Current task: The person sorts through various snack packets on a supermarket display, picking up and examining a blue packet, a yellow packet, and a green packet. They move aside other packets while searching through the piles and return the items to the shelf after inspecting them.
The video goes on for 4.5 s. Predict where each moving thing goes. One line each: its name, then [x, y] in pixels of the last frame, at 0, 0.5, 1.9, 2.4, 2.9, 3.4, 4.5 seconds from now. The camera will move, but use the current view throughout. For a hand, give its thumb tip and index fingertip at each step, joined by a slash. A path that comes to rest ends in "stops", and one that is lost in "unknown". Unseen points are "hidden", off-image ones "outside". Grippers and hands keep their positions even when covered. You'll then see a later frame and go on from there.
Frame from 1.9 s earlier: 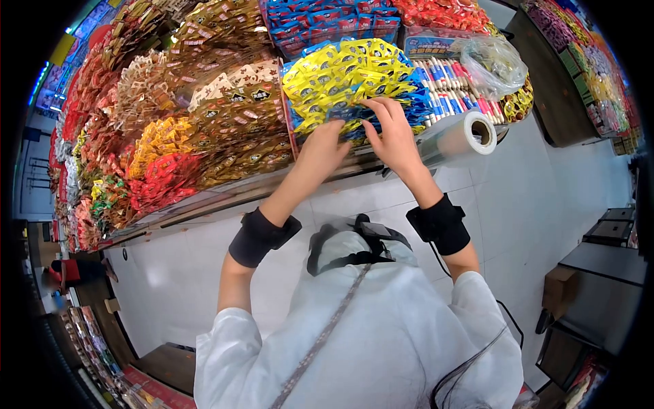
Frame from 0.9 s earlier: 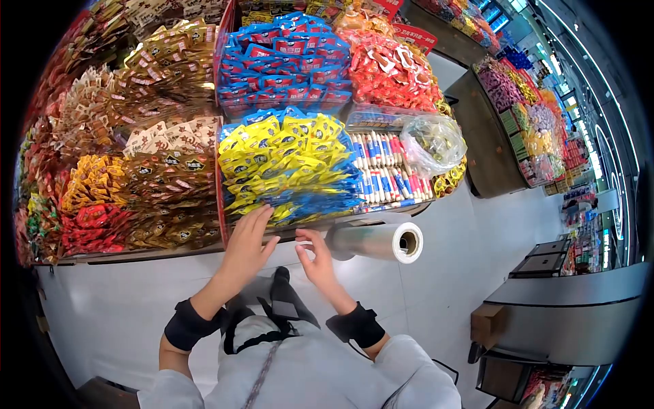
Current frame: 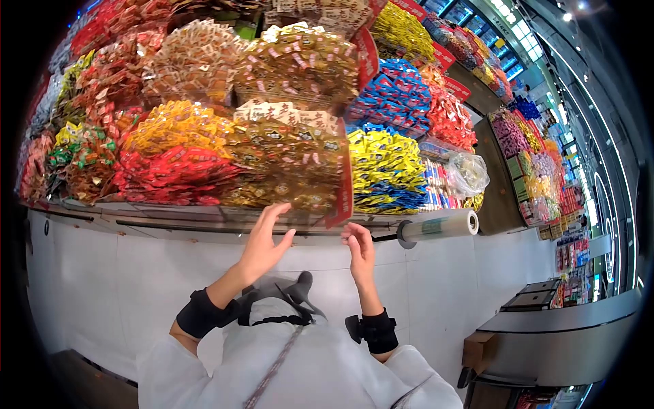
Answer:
left hand: [292, 232]/[289, 205] [230, 244]/[224, 220] [228, 209]/[222, 187] [229, 205]/[225, 185] [233, 200]/[232, 181] [208, 187]/[208, 171] [133, 162]/[137, 151]
right hand: [351, 236]/[350, 224] [300, 239]/[300, 230] [334, 147]/[333, 145] [321, 135]/[324, 133] [295, 155]/[296, 150] [253, 130]/[256, 127] [217, 83]/[220, 83]

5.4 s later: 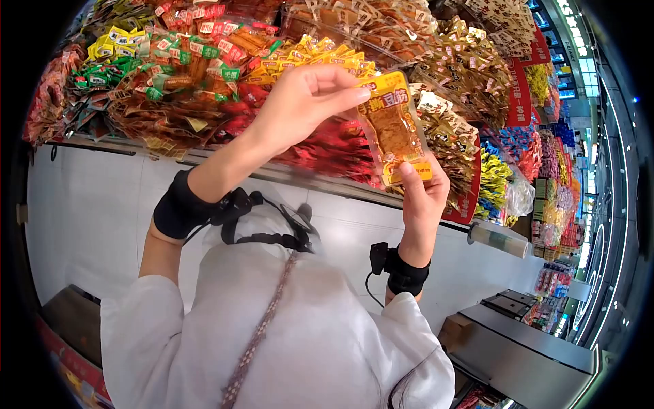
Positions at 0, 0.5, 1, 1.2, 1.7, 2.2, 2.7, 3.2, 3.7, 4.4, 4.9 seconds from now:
yellow-edged tofu snack packet: [393, 129] [367, 156] [364, 169] [362, 161] [357, 169] [359, 173] [359, 175] [358, 174] [366, 170] [337, 197] [382, 180]
left hand: [362, 94]/[363, 100] [346, 118]/[342, 124] [349, 116]/[367, 108] [346, 132]/[358, 129] [344, 138]/[343, 141] stops
right hand: [402, 165]/[398, 153] [373, 185]/[360, 170] [367, 187]/[373, 176] [365, 184]/[374, 178] [362, 191]/[370, 183] [363, 197]/[370, 189] [361, 200]/[371, 192] [361, 199]/[370, 193] [373, 189]/[375, 178] [351, 208]/[356, 190] [396, 181]/[401, 173]

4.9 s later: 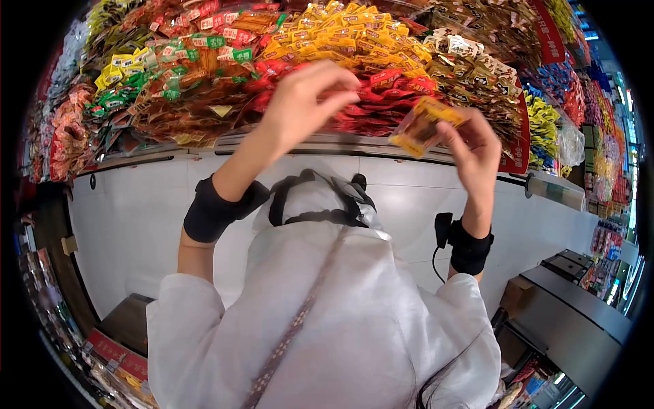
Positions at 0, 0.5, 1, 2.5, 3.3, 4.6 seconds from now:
yellow-edged tofu snack packet: [424, 127] [399, 18] [353, 25] hidden hidden hidden
left hand: [354, 100]/[353, 84] [335, 42]/[333, 34] [335, 52]/[333, 47] [335, 45]/[330, 45] [356, 94]/[361, 77] [372, 86]/[373, 92]
right hand: [438, 126]/[443, 117] [421, 4]/[436, 9] [371, 23]/[366, 19] [366, 37]/[366, 31] [418, 16]/[427, 14] [410, 170]/[397, 145]

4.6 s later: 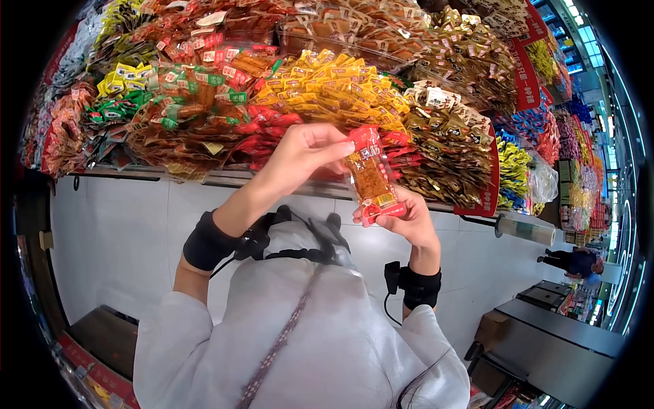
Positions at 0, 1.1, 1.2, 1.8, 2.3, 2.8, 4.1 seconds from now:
red-edged tofu snack packet: [372, 176] [362, 183] [363, 184] [358, 206] [369, 216] [425, 172] [343, 150]
right hand: [377, 221]/[367, 198] [376, 208]/[372, 208] [377, 208]/[373, 208] [372, 207]/[376, 196] [373, 219]/[374, 214] [439, 185]/[445, 181] [356, 153]/[355, 148]

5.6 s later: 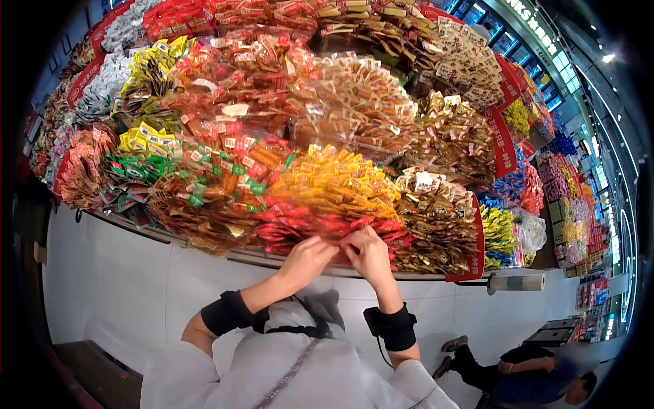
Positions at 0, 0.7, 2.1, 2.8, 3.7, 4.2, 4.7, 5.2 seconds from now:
green-edged clear tofu snack packet: hidden hidden hidden hidden [181, 203] [176, 215] [174, 224] [172, 231]
left hand: [334, 255]/[332, 253] [334, 257]/[336, 252] [293, 284]/[294, 262] [168, 230]/[171, 211] [164, 216]/[170, 190] [166, 222]/[174, 211] [161, 226]/[167, 223] [157, 221]/[163, 205]
right hand: [347, 246]/[348, 243] [350, 249]/[350, 246] [335, 271]/[331, 264] [272, 159]/[280, 148] [187, 219]/[192, 203] [176, 227]/[178, 214] [180, 238]/[183, 226] [181, 245]/[183, 233]

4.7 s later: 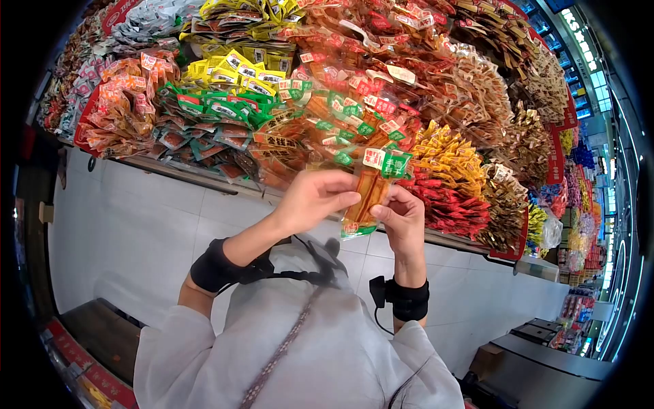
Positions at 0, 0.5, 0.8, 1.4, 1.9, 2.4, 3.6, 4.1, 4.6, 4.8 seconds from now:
green-edged clear tofu snack packet: [370, 193] [366, 201] [363, 208] [364, 212] [365, 213] [366, 213] [361, 200] [364, 204] stops
left hand: [357, 195]/[360, 191] [356, 189]/[359, 169] [354, 183]/[359, 171] [350, 181]/[356, 165] [353, 186]/[359, 170] [354, 185]/[360, 171] [337, 166]/[343, 171] [341, 168]/[347, 172] stops
right hand: [372, 209]/[376, 196] [366, 217]/[371, 203] [367, 221]/[372, 207] [370, 228]/[373, 209] [373, 231]/[376, 211] [374, 232]/[376, 211] [371, 220]/[377, 208] [377, 218]/[380, 206] stops

